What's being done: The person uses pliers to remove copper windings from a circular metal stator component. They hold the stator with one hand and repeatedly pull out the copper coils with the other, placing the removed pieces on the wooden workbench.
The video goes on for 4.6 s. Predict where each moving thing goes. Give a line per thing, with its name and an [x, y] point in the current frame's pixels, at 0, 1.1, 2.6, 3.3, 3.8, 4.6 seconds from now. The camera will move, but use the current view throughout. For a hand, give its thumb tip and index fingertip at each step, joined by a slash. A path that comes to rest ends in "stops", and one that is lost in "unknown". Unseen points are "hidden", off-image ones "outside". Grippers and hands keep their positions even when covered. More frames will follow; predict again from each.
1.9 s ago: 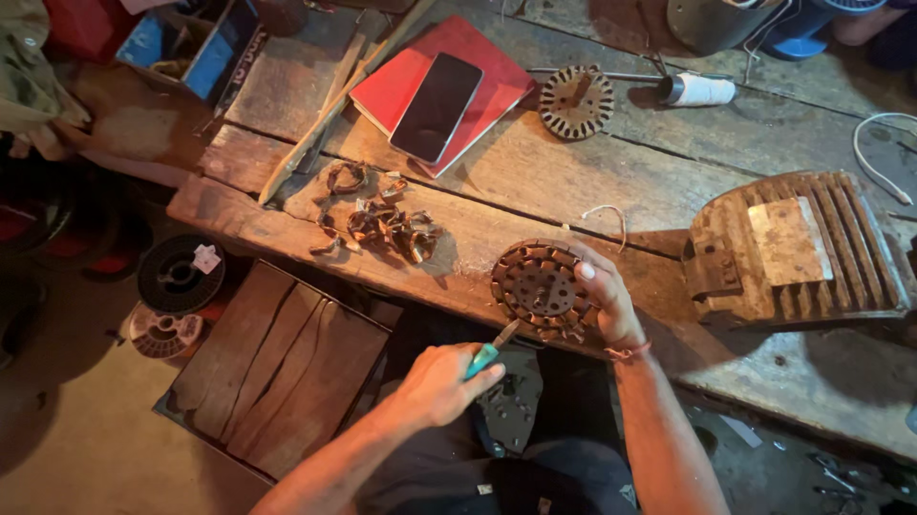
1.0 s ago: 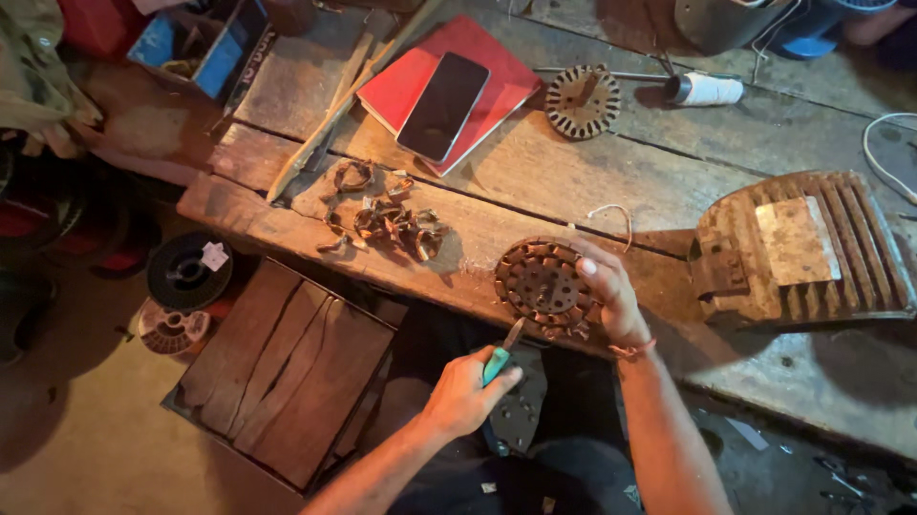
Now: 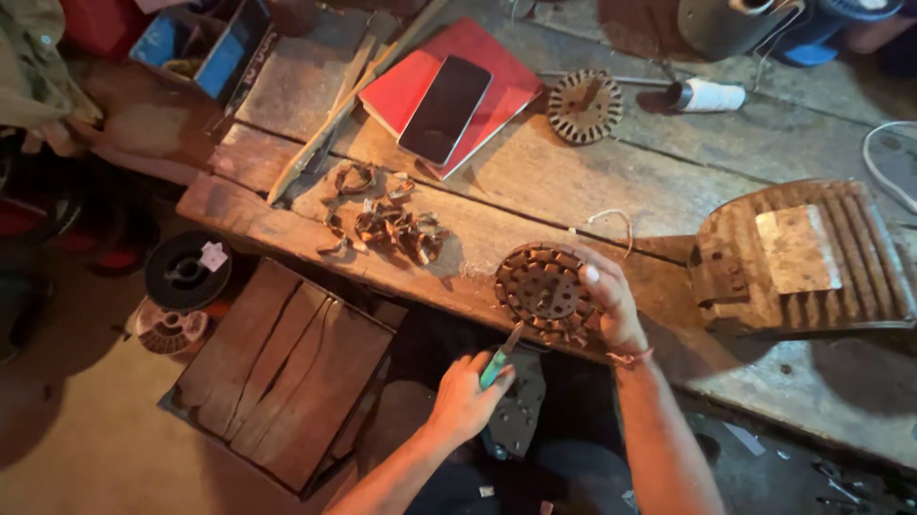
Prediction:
teal-handled pliers: [496, 366] [488, 362] [247, 348] [494, 391] [493, 394] [482, 393]
round stator with copper windings: [547, 292] [543, 296] [563, 289] [546, 287] [541, 285] [553, 258]
left hand: [509, 375]/[499, 368] [503, 372]/[493, 360] [253, 332]/[277, 319] [505, 393]/[515, 391] [504, 395]/[509, 406] [453, 371]/[516, 390]
right hand: [588, 271]/[554, 250] [585, 276]/[546, 255] [603, 266]/[567, 243] [609, 243]/[547, 238] [634, 236]/[572, 220] [608, 228]/[573, 206]

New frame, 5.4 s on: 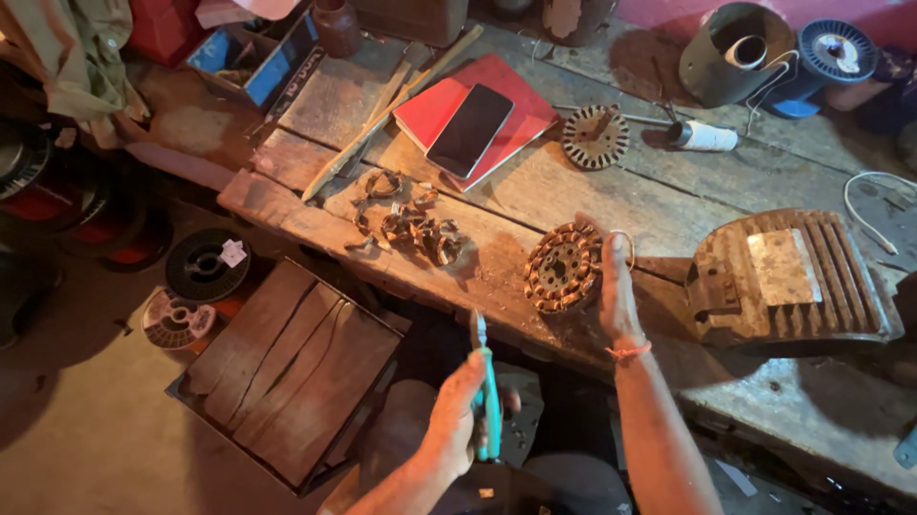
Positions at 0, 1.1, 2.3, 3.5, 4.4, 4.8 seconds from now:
teal-handled pliers: [484, 376] [518, 387] [510, 378] [515, 374] [517, 381] [493, 363]
left hand: [476, 355]/[499, 379] [510, 405]/[530, 398] [506, 372]/[516, 405] [502, 370]/[523, 385] [526, 383]/[543, 394] [501, 345]/[515, 385]
right hand: [621, 236]/[581, 217] [614, 268]/[583, 226] [601, 277]/[578, 230] [603, 265]/[570, 228] stops

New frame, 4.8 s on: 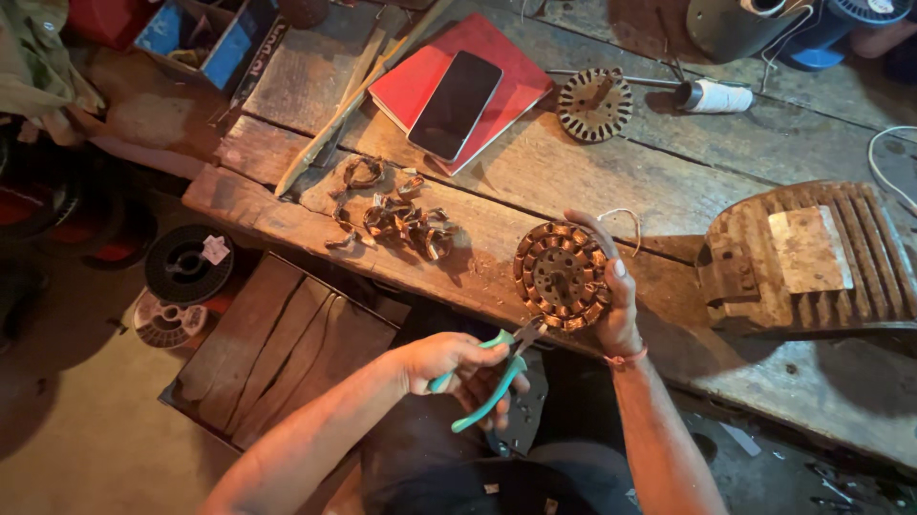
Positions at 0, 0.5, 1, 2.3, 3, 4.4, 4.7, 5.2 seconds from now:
teal-handled pliers: [493, 365] [525, 372] [513, 375] [520, 373] [531, 377] [525, 367] [527, 366] [518, 360]
left hand: [501, 345]/[518, 387] [540, 381]/[533, 407] [514, 367]/[534, 382] [527, 376]/[539, 406] [548, 382]/[548, 400] [546, 363]/[539, 381] [546, 365]/[536, 364] [533, 361]/[516, 343]

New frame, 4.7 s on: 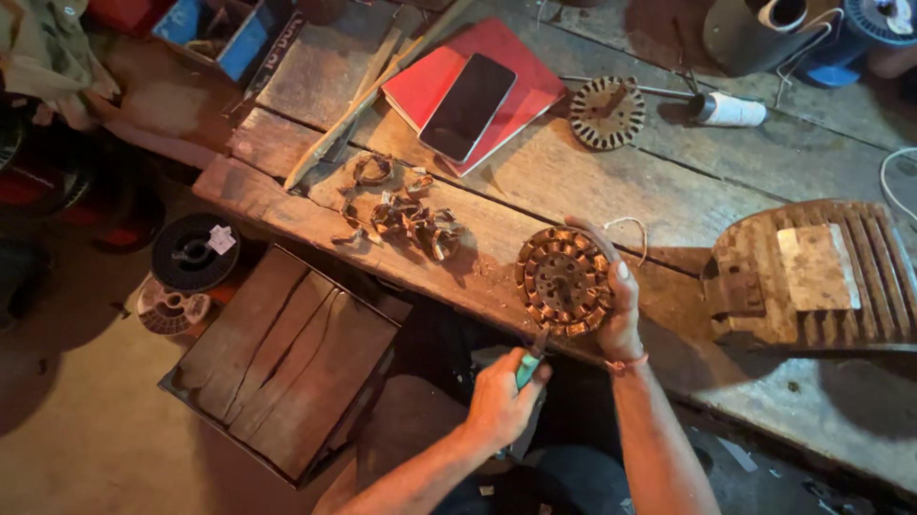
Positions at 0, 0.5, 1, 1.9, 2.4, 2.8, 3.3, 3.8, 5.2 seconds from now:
teal-handled pliers: [527, 369] [518, 363] [490, 376] [502, 382] [508, 382] [495, 375] [520, 386] [519, 383] [516, 372]
left hand: [546, 369]/[536, 368] [533, 364]/[517, 346] [501, 369]/[509, 375] [497, 382]/[514, 389] [497, 363]/[512, 390] [494, 351]/[497, 381] [518, 377]/[538, 381] [541, 392]/[525, 413] [547, 378]/[532, 395]

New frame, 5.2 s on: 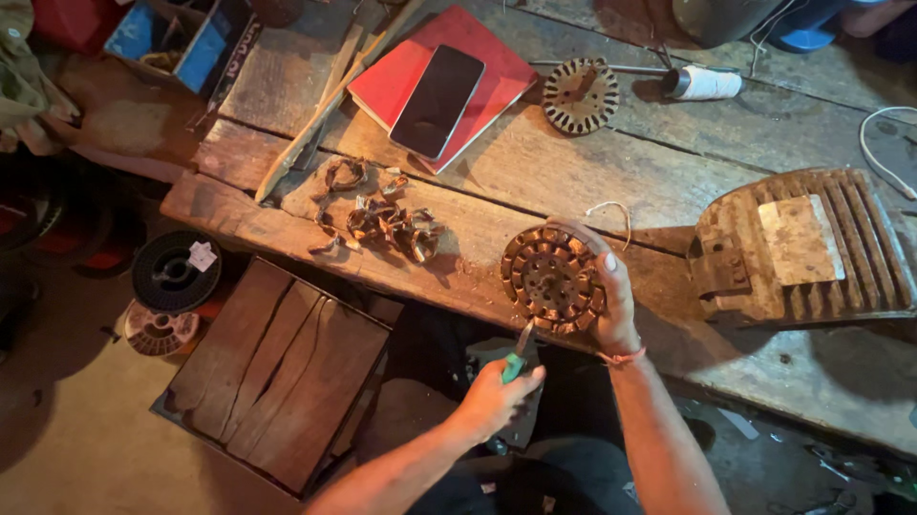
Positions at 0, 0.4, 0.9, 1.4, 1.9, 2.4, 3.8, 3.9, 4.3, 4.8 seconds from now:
teal-handled pliers: [513, 369] [507, 378] [498, 367] [514, 380] [481, 355] [520, 371] [501, 368] [505, 372] [490, 364] [506, 370]
left hand: [544, 374]/[530, 392] [525, 373]/[525, 385] [528, 365]/[519, 391] [538, 371]/[537, 382] [513, 348]/[501, 384] [543, 366]/[536, 370] [526, 363]/[513, 382] [532, 366]/[521, 386] [515, 364]/[509, 383] [537, 362]/[533, 379]

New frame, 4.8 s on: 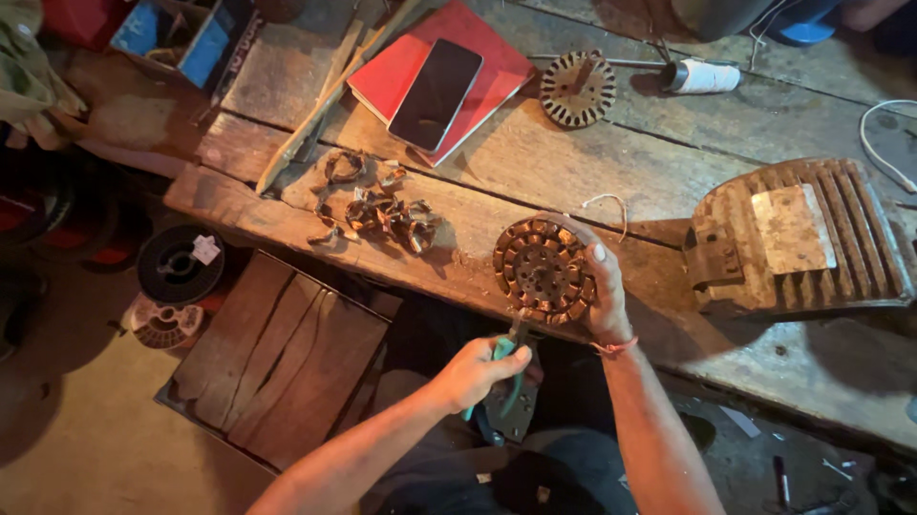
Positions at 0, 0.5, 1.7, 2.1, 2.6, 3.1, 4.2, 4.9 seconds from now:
teal-handled pliers: [500, 360] [501, 359] [469, 353] [450, 310] [496, 361] [485, 356] [473, 351] [498, 363]
left hand: [530, 352]/[527, 369] [530, 353]/[515, 373] [480, 370]/[490, 364] [471, 317]/[473, 312] [507, 379]/[519, 376] [480, 358]/[496, 377] [461, 329]/[469, 372] [501, 366]/[499, 388]
right hand: [596, 248]/[554, 223] [598, 247]/[556, 220] [605, 247]/[557, 220] [625, 254]/[569, 220] [623, 268]/[571, 215] [600, 280]/[570, 223] [599, 249]/[578, 252] [605, 250]/[568, 236]

